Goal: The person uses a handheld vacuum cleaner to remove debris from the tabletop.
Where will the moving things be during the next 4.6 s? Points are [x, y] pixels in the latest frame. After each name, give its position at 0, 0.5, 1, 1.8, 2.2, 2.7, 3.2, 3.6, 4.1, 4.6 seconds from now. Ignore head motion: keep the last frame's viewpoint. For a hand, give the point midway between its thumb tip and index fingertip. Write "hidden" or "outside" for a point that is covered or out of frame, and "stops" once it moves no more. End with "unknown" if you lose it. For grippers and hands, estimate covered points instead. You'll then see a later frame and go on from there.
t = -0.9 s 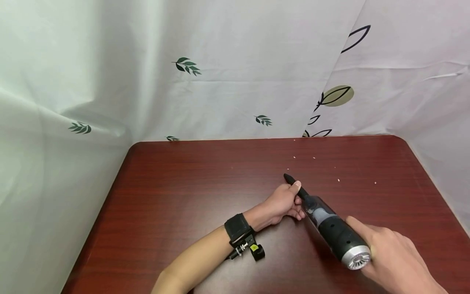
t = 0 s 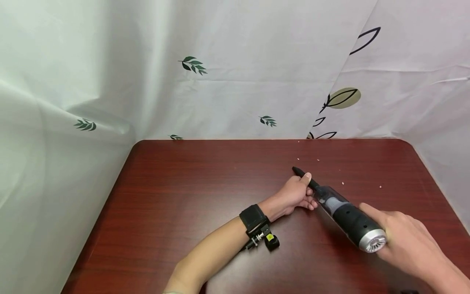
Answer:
black handheld vacuum cleaner: [342, 212] [344, 200] [339, 185] [330, 172] [330, 175] [335, 192] [345, 205] [355, 222] [375, 242] [379, 236]
left hand: [316, 182] [318, 174] [317, 162] [313, 152] [315, 154] [319, 165] [329, 175] [338, 186] [354, 202] [358, 198]
right hand: [370, 236] [370, 222] [364, 202] [353, 191] [353, 195] [360, 212] [372, 230] [384, 248] [403, 277] [410, 270]

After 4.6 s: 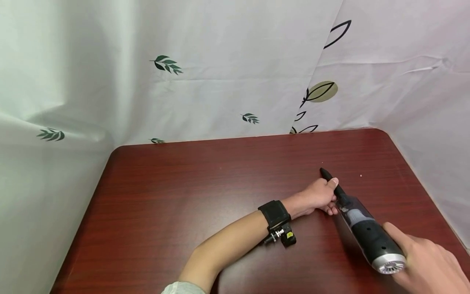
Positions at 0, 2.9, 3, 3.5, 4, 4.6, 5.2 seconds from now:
black handheld vacuum cleaner: [361, 225] [401, 239] [400, 241] [390, 246] [368, 245] [337, 235] [317, 230]
left hand: [341, 189] [380, 201] [378, 202] [363, 208] [340, 204] [310, 197] [288, 196]
right hand: [392, 255] [434, 272] unknown

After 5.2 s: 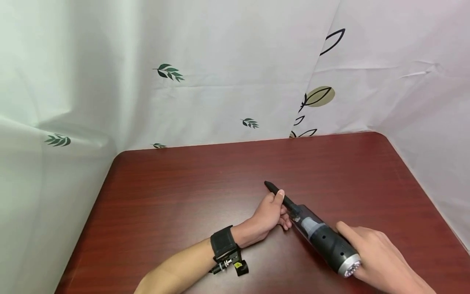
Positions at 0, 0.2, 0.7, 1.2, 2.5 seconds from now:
black handheld vacuum cleaner: [316, 232] [311, 231] [303, 212] [306, 193] [286, 164]
left hand: [288, 198] [281, 198] [263, 187] [243, 171] [226, 160]
right hand: [344, 251] [336, 248] [321, 231] [318, 212] [305, 178]

